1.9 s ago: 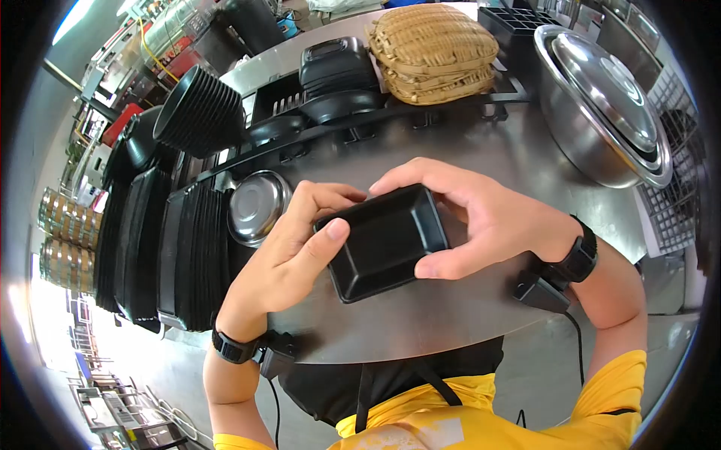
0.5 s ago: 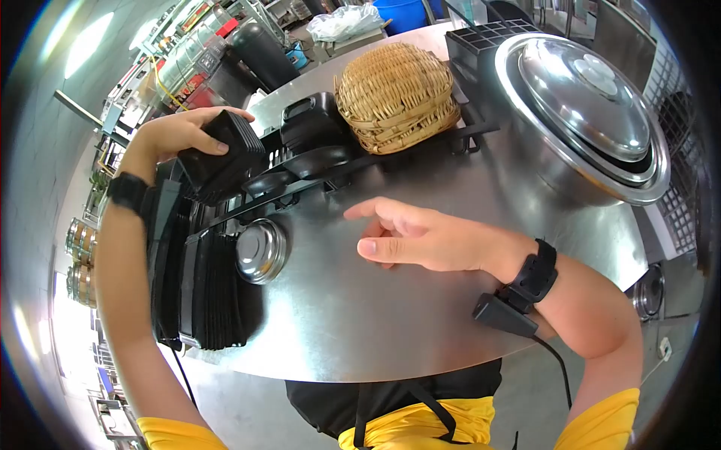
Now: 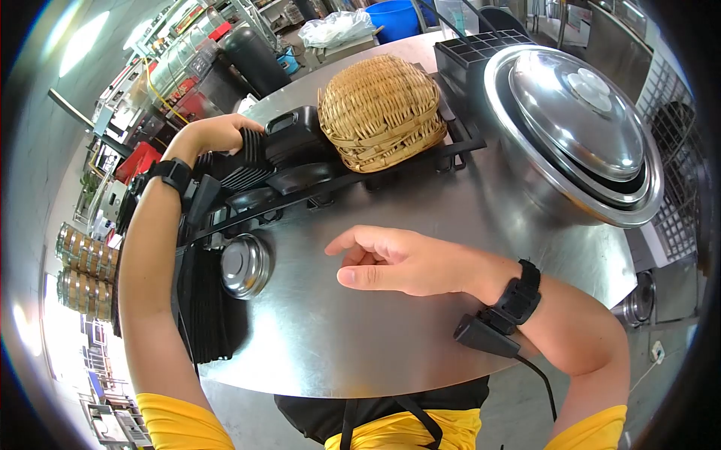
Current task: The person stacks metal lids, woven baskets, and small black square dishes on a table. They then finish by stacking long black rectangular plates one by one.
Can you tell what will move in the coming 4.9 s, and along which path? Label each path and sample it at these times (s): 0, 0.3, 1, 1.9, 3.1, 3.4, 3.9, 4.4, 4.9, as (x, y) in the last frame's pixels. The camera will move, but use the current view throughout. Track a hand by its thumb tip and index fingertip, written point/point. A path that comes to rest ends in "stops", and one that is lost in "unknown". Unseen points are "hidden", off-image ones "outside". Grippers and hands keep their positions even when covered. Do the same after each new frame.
stack of black square dishes: (294, 133) (294, 133) (308, 126) (309, 129) (332, 300) stops
short stack of black square dishes: (300, 151) (300, 151) (300, 151) (300, 151) (300, 151) (300, 151) (311, 140) stops
left hand: (230, 153)/(262, 137) (245, 147)/(263, 132) (302, 157)/(317, 110) (299, 156)/(316, 108) (327, 327)/(342, 261) (277, 139)/(283, 113) (294, 159)/(299, 134) (291, 157)/(303, 115) (300, 158)/(309, 137)
right hand: (341, 279)/(333, 257) (338, 276)/(333, 261) (341, 284)/(336, 268) (342, 296)/(337, 272) (347, 251)/(356, 258) (348, 257)/(355, 263) (352, 267)/(355, 265) stops

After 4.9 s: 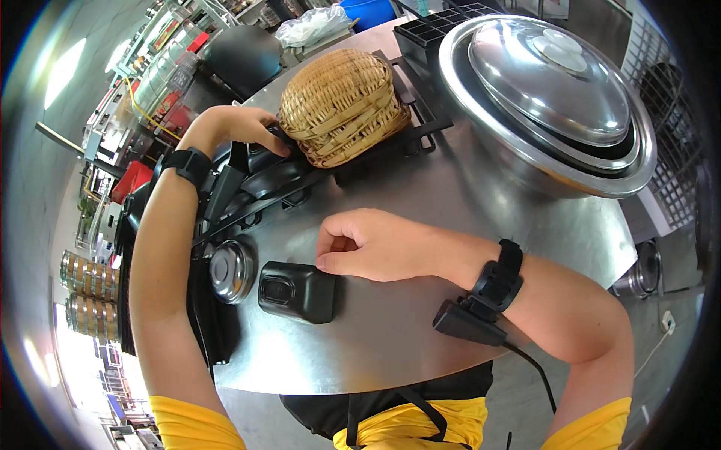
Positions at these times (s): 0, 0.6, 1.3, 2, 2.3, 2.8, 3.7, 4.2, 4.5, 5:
stack of black square dishes: (297, 291) (297, 291) (297, 291) (294, 279) hidden hidden (324, 235) (318, 239) stops
short stack of black square dishes: (278, 139) (274, 129) (287, 288) (281, 256) hidden hidden hidden hidden hidden hidden
small black square dish: hidden hidden hidden hidden (315, 240) (317, 239) (278, 321) (282, 323) (287, 322) (290, 327)
small black square dish: hidden hidden hidden hidden hidden hidden (318, 220) (355, 182) (323, 227) (297, 341)
left hand: (272, 160)/(281, 138) (268, 159)/(275, 116) (267, 337)/(312, 268) (266, 290)/(297, 224) (319, 274)/(313, 202) (336, 268)/(310, 201) (284, 353)/(267, 306) (287, 346)/(266, 272) (294, 353)/(282, 284) (295, 353)/(283, 274)
right hand: (320, 265)/(326, 263) (321, 265)/(327, 261) (324, 268)/(327, 264) (324, 261)/(318, 232) (334, 274)/(322, 211) (348, 293)/(323, 195) (336, 259)/(325, 188) (448, 209)/(338, 160) (321, 265)/(300, 154) (339, 401)/(257, 276)

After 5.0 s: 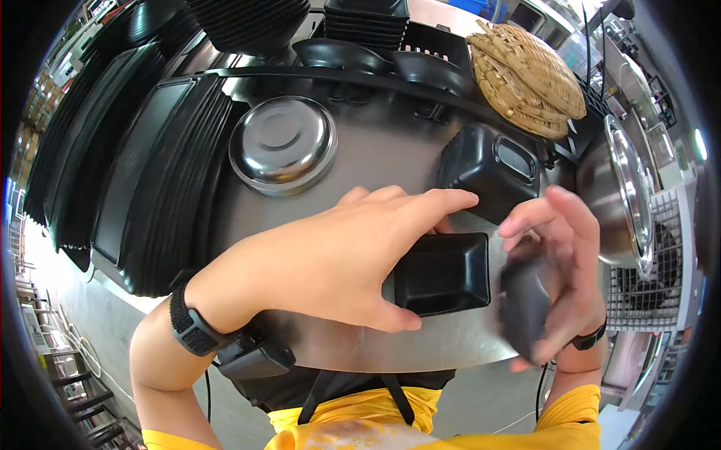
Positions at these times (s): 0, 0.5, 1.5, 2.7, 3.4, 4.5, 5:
small black square dish: (530, 298) (452, 287) (445, 274) hidden hidden hidden hidden
small black square dish: (500, 164) (500, 164) (505, 165) (463, 272) (452, 276) hidden hidden
small black square dish: hidden hidden hidden (503, 166) (501, 170) (497, 271) (479, 275)
left hand: (406, 312)/(464, 196) (406, 340)/(467, 212) (408, 327)/(460, 213) (414, 346)/(464, 211) (401, 319)/(457, 230) (434, 334)/(482, 172) (425, 339)/(478, 213)
right hand: (501, 378)/(553, 197) (478, 338)/(479, 277) (517, 214)/(529, 130) (508, 304)/(514, 243) (508, 218)/(523, 144) (491, 342)/(506, 237) (492, 316)/(510, 238)

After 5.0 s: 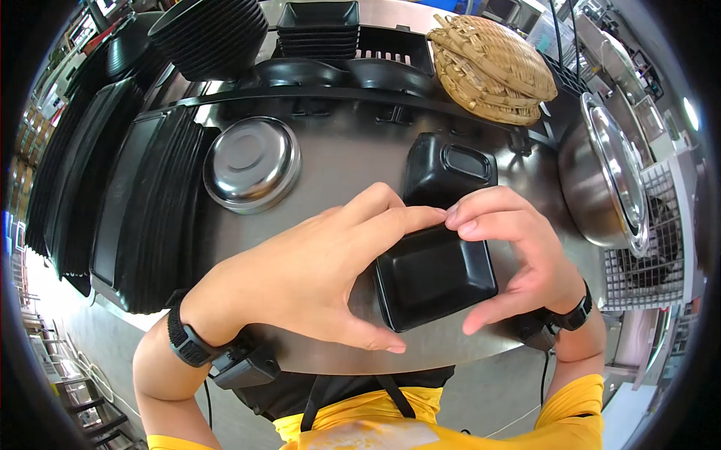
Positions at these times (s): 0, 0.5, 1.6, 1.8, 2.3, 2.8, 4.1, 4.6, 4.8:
small black square dish: (436, 276) (436, 274) (438, 274) (436, 274) (437, 274) (412, 289) hidden hidden hidden
small black square dish: (455, 168) (457, 174) (533, 238) (535, 230) (536, 195) (478, 238) (438, 279) (438, 275) (409, 276)
small black square dish: hidden hidden (458, 174) (458, 174) (458, 174) (458, 174) (478, 166) (558, 217) (484, 273)
left hand: (392, 340)/(435, 212) (379, 332)/(436, 223) (381, 330)/(434, 205) (380, 331)/(431, 207) (381, 329)/(432, 198) (384, 333)/(428, 184) (394, 340)/(430, 227) (394, 330)/(428, 202) (394, 331)/(424, 198)
right hand: (462, 314)/(466, 235) (483, 233)/(484, 135) (524, 185)/(520, 148) (530, 180)/(537, 150) (529, 252)/(525, 165) (511, 324)/(516, 202) (494, 201)/(504, 125) (556, 315)/(623, 159) (479, 340)/(491, 257)

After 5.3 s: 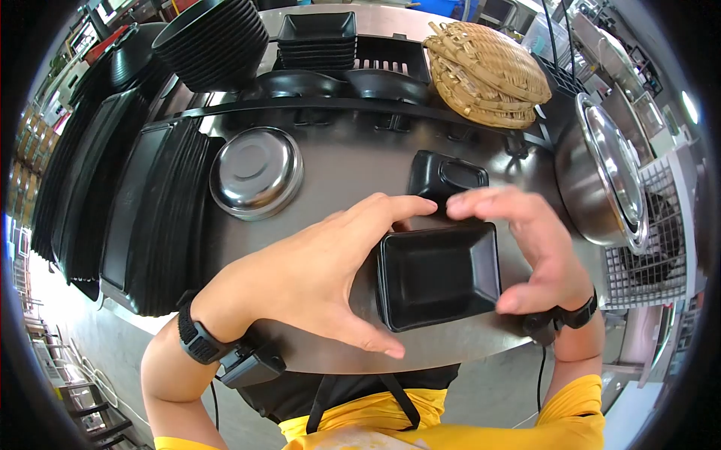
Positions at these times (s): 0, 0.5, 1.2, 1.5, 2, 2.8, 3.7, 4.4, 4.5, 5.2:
stack of black square dishes: hidden hidden hidden hidden hidden hidden (453, 276) (421, 274) (429, 287) outside
small black square dish: (439, 276) (439, 275) (440, 275) (418, 279) hidden hidden hidden hidden hidden hidden
small black square dish: (448, 179) (454, 185) (544, 173) (487, 260) (444, 279) (444, 279) hidden hidden hidden hidden
small black square dish: hidden hidden (439, 194) (439, 194) (439, 194) (560, 181) (460, 277) hidden hidden hidden
left hand: (390, 341)/(428, 205) (395, 342)/(430, 225) (397, 338)/(429, 220) (399, 337)/(424, 215) (395, 352)/(430, 199) (392, 345)/(423, 205) (420, 284)/(415, 224) (448, 285)/(434, 225) (459, 300)/(450, 237) outside
right hand: (487, 296)/(477, 211) (474, 226)/(472, 156) (565, 208)/(556, 103) (495, 337)/(516, 202) (496, 221)/(484, 160) (600, 218)/(590, 101) (539, 295)/(452, 177) (520, 156)/(484, 152) (516, 155)/(483, 155) (474, 201)/(457, 201)

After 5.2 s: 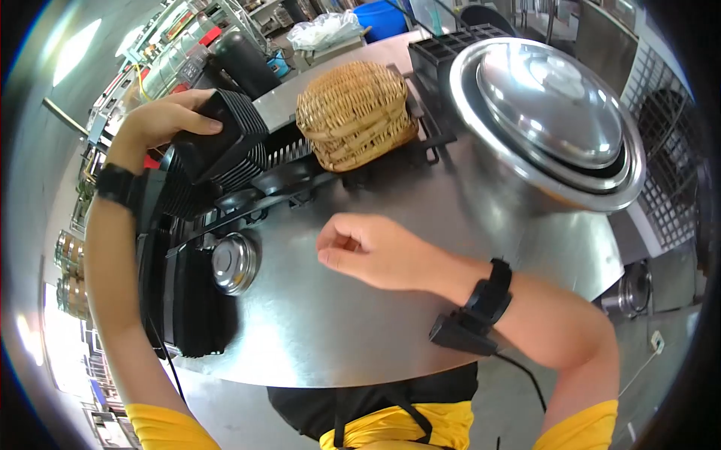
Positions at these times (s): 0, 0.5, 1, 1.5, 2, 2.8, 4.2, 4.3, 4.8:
stack of black square dishes: (222, 135) (273, 144) (274, 137) stops
black oval dish: (237, 201) (237, 201) (237, 201) (237, 201) (237, 202) (312, 272) (327, 260) stops
black oval dish: (283, 177) (283, 177) (283, 177) (283, 177) (283, 177) (283, 177) (335, 251) stops
left hand: (215, 128)/(238, 109) (271, 134)/(281, 117) (268, 127)/(285, 118) (227, 123)/(233, 116) (219, 217)/(224, 198) (289, 271)/(313, 256) (218, 200)/(244, 181) (225, 201)/(245, 181) (241, 222)/(252, 182)
right hand: (321, 255)/(325, 254) (327, 257)/(325, 244) (327, 262)/(326, 252) (330, 268)/(330, 259) (332, 271)/(331, 265) (319, 302)/(313, 258) (326, 276)/(330, 249) stops

